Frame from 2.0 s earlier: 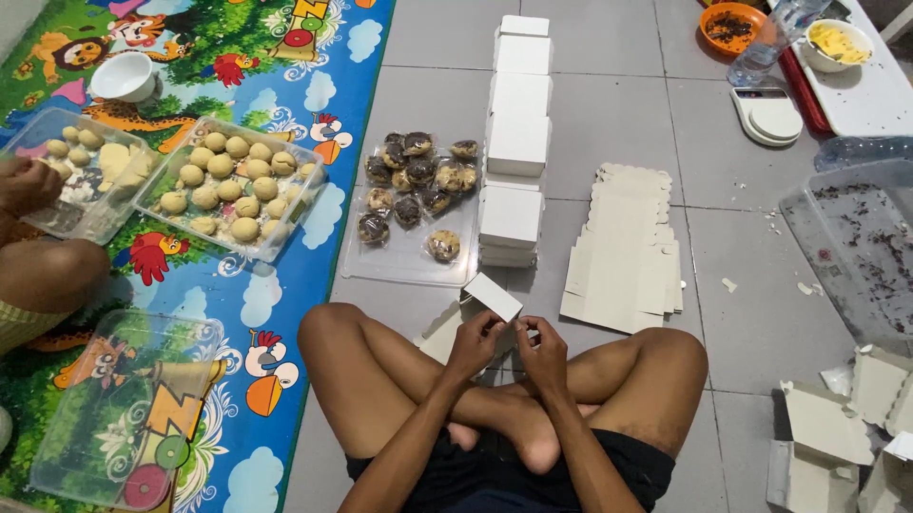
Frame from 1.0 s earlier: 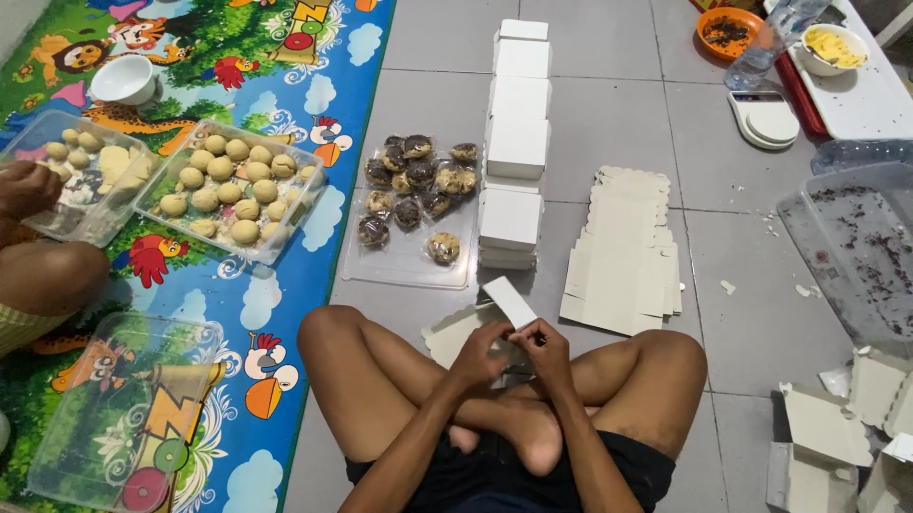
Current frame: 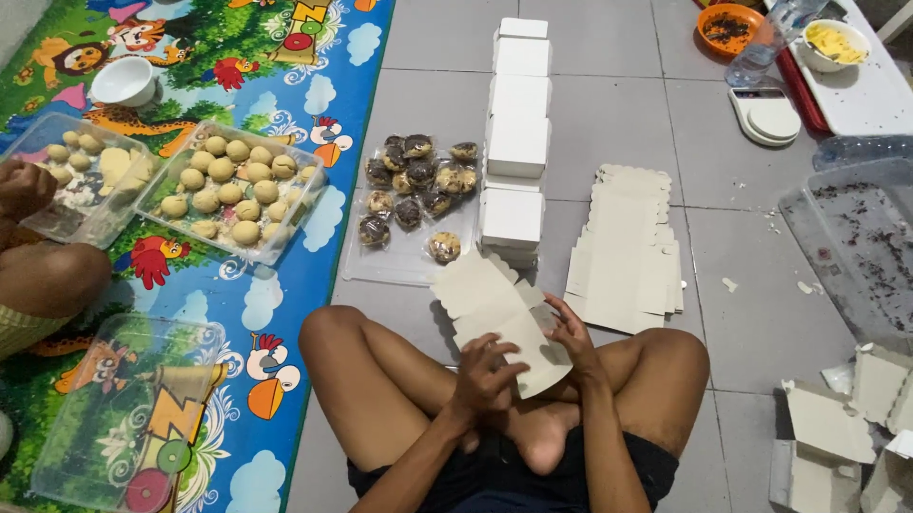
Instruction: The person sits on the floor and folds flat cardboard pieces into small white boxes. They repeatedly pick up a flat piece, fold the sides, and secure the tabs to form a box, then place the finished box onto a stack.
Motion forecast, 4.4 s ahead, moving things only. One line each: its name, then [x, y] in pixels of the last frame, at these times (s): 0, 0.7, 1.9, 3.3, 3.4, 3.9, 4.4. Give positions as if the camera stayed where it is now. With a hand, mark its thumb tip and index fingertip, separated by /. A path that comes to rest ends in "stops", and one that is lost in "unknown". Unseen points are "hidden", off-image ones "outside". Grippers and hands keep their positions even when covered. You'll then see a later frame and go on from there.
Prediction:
white cardboard box: [502, 325] [504, 331] [505, 320] [493, 341] stops
left hand: [502, 373]/[524, 369] [511, 393]/[479, 337] [465, 336]/[476, 334] [511, 336]/[504, 308] [511, 324]/[506, 321] [510, 326]/[499, 333] [516, 322]/[508, 336]
right hand: [545, 332]/[542, 296] [545, 352]/[533, 317] [529, 355]/[521, 347] [517, 337]/[511, 314] [509, 342]/[507, 309] [517, 324]/[518, 328] [516, 328]/[513, 333]

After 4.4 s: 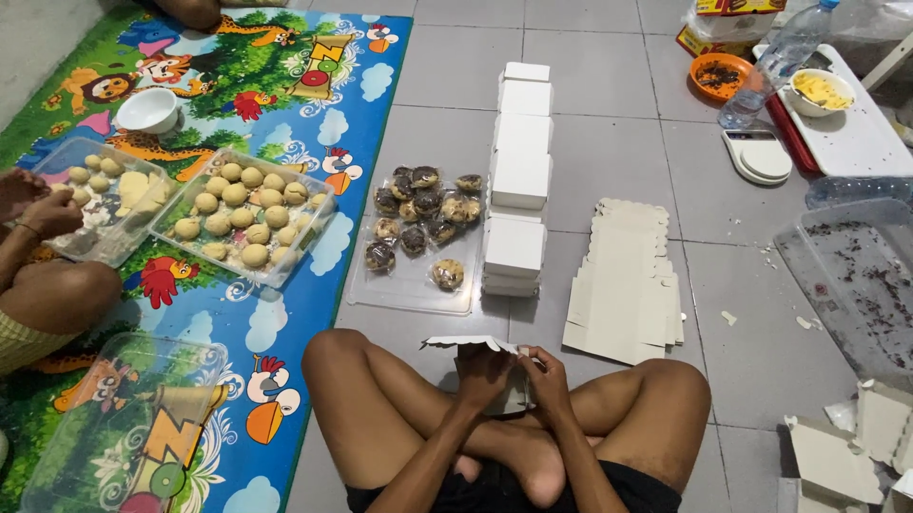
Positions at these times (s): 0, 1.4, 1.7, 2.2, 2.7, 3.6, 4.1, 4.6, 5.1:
white cardboard box: [491, 365] [483, 361] [481, 363] [479, 372] [472, 370] [512, 339] [502, 351] [511, 341] [501, 347]
left hand: [518, 348]/[510, 362] [498, 346]/[498, 356] [495, 363]/[498, 354] [512, 362]/[511, 368] [514, 353]/[525, 356] [503, 331]/[504, 323] [513, 350]/[517, 345] [540, 344]/[538, 350] [526, 346]/[522, 345]
right hand: [517, 355]/[514, 360] [516, 355]/[518, 367] [518, 359]/[516, 370] [518, 360]/[526, 369] [512, 355]/[511, 364] [513, 395]/[522, 371] [532, 354]/[526, 332] [546, 350]/[552, 329] [530, 340]/[541, 329]

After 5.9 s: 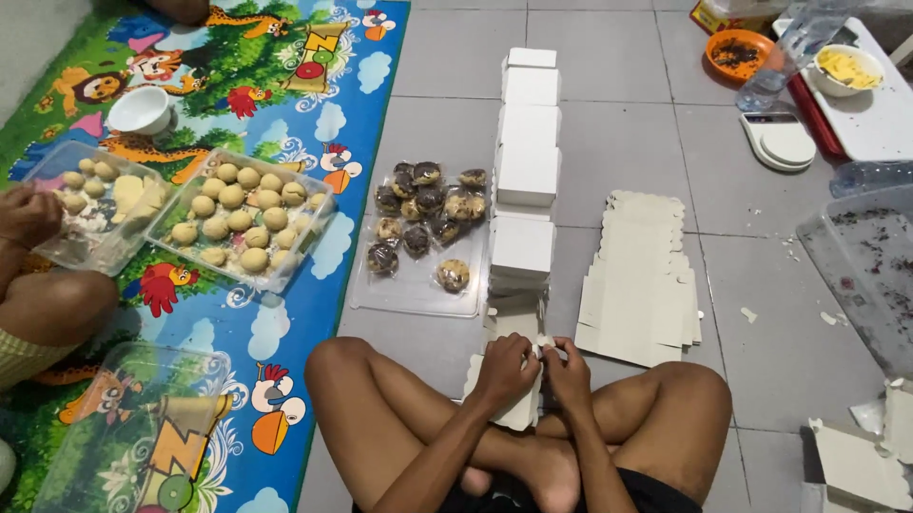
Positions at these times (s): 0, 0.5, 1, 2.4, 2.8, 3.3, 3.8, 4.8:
left hand: [533, 356]/[530, 360] [526, 351]/[526, 356] [529, 349]/[529, 350] [523, 352]/[529, 337] [528, 350]/[522, 337] [525, 346]/[524, 336] [531, 348]/[530, 334] [490, 372]/[498, 368]
right hand: [548, 349]/[546, 344] [536, 349]/[540, 352] [536, 351]/[540, 355] [536, 348]/[540, 362] [534, 350]/[535, 359] [533, 350]/[533, 354] [539, 347]/[541, 339] [596, 330]/[572, 307]

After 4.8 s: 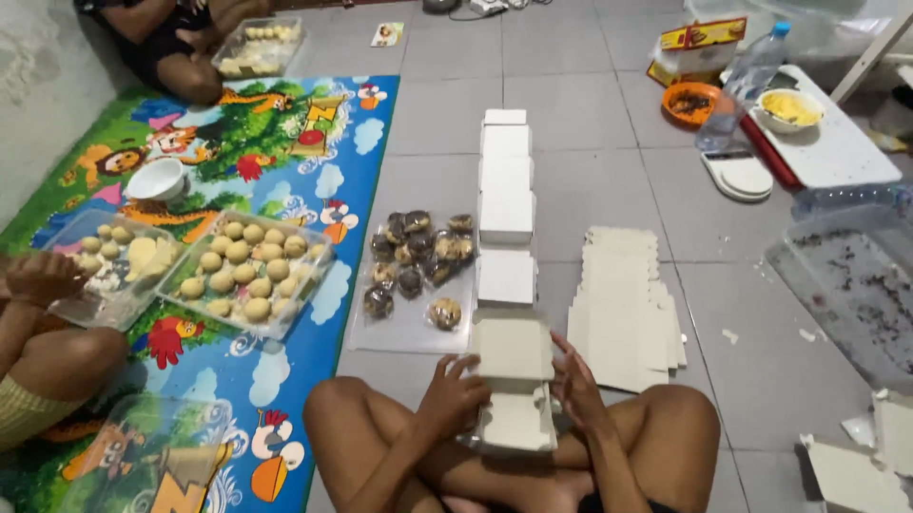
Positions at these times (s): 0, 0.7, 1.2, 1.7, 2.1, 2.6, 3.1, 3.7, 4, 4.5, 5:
left hand: [478, 401]/[485, 395] [469, 337]/[478, 315] [470, 336]/[484, 328] [494, 356]/[485, 354] [511, 364]/[512, 360] [514, 375]/[517, 369] [512, 370]/[515, 375] [523, 376]/[525, 377] [527, 379]/[525, 377] [518, 388]/[525, 389] [521, 396]/[527, 401]
right hand: [572, 351]/[552, 333] [541, 338]/[544, 319] [537, 352]/[536, 334] [535, 363]/[534, 350] [526, 371]/[528, 366] [528, 373]/[524, 371] [522, 369]/[519, 370] [532, 371]/[528, 370] [531, 378]/[528, 375] [532, 401]/[539, 403] [526, 410]/[529, 384]

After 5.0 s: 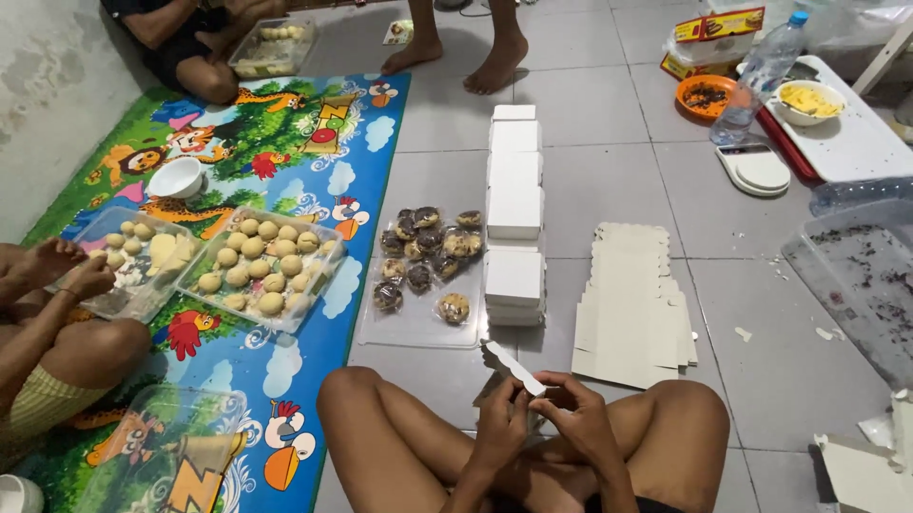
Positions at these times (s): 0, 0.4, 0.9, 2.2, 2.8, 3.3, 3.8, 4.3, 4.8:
white cardboard box: [514, 388] [508, 387] [507, 385] [470, 363] [476, 355] [466, 364] stops
left hand: [526, 391]/[532, 395] [528, 388]/[530, 391] [535, 386]/[531, 387] [522, 392]/[517, 399] [503, 386]/[502, 394] [510, 397]/[509, 404] [517, 393]/[515, 392] [514, 399]/[507, 386] [516, 396]/[508, 385]
right hand: [532, 404]/[535, 379] [535, 404]/[535, 371] [539, 398]/[542, 367] [520, 382]/[512, 374] [521, 392]/[524, 401] [520, 395]/[517, 398] [512, 403]/[509, 403] [517, 393]/[514, 395] [518, 391]/[515, 393]

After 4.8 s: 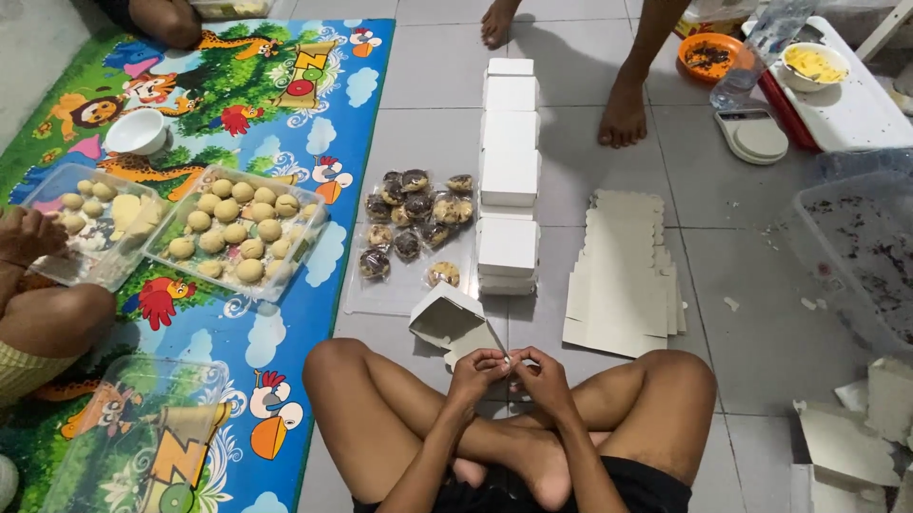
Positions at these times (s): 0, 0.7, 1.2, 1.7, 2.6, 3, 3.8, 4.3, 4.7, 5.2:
white cardboard box: [456, 328] [460, 318] [490, 354] [489, 336] [493, 328] [487, 323] [483, 339] [489, 348] [493, 348] [498, 326]
wrapped chocolate pastry: [374, 264] [374, 264] [374, 264] [374, 264] [454, 278] [493, 326] [492, 340] stops
left hand: [509, 366]/[501, 355] [504, 364]/[494, 349] [497, 337]/[503, 337] [475, 302]/[458, 274] [457, 297]/[460, 280] [501, 376]/[508, 341] [441, 298]/[449, 316] [475, 355]/[462, 350] [468, 320]/[451, 330] [464, 309]/[461, 287]
right hand: [512, 362]/[509, 363] [508, 363]/[505, 356] [534, 357]/[529, 316] [528, 339]/[529, 321] [508, 338]/[521, 323] [521, 340]/[522, 318] [543, 292]/[514, 321] [510, 337]/[523, 335] [534, 317]/[519, 322] [527, 319]/[526, 298]

